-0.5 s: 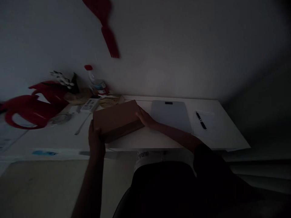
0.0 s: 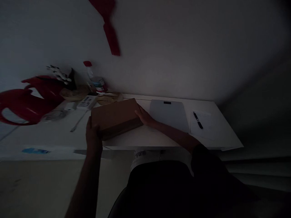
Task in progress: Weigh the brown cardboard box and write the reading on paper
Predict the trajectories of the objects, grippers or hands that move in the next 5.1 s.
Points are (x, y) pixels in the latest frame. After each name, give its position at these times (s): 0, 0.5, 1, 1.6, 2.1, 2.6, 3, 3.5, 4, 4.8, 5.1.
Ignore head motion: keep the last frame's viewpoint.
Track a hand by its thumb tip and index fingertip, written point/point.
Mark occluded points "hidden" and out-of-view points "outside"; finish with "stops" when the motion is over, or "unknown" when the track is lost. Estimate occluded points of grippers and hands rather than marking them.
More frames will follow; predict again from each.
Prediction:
black pen: (198, 120) (198, 120) (198, 122) (198, 123) (211, 112) (215, 114) (218, 115) stops
left hand: (99, 124)/(91, 116) (126, 119)/(125, 113) (194, 133)/(196, 134) (209, 137)/(210, 138) (207, 137)/(207, 138) (209, 128)/(209, 127) (208, 128)/(210, 124) stops
right hand: (134, 109)/(133, 103) (152, 111)/(149, 107) (195, 115)/(197, 117) (193, 116)/(194, 116) (211, 106)/(207, 107) unknown

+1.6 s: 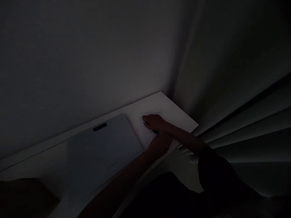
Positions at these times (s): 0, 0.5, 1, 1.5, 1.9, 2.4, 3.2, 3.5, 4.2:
black pen: (152, 128) (156, 112) (162, 110) (167, 108) (166, 109) (167, 108) (166, 108) (168, 108) (158, 117)
left hand: (167, 140)/(170, 138) (167, 140)/(168, 139) (164, 128)/(165, 125) (164, 128)/(164, 121) (164, 128)/(164, 122) (164, 128)/(164, 121) (164, 128)/(164, 121) (164, 129)/(164, 121) (165, 128)/(167, 124)
right hand: (144, 124)/(145, 121) (152, 105)/(151, 107) unknown

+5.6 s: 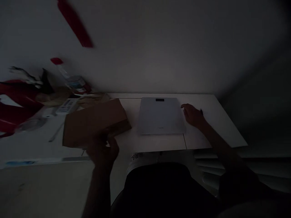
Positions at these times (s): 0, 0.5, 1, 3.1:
brown cardboard box: (95, 122) (95, 122) (103, 122) (158, 108)
left hand: (110, 135)/(108, 132) (62, 143)/(43, 134) (70, 137)/(68, 127) (144, 110)/(144, 101)
right hand: (185, 110)/(180, 107) (128, 112)/(131, 105) (116, 115)/(118, 109) (186, 110)/(181, 105)

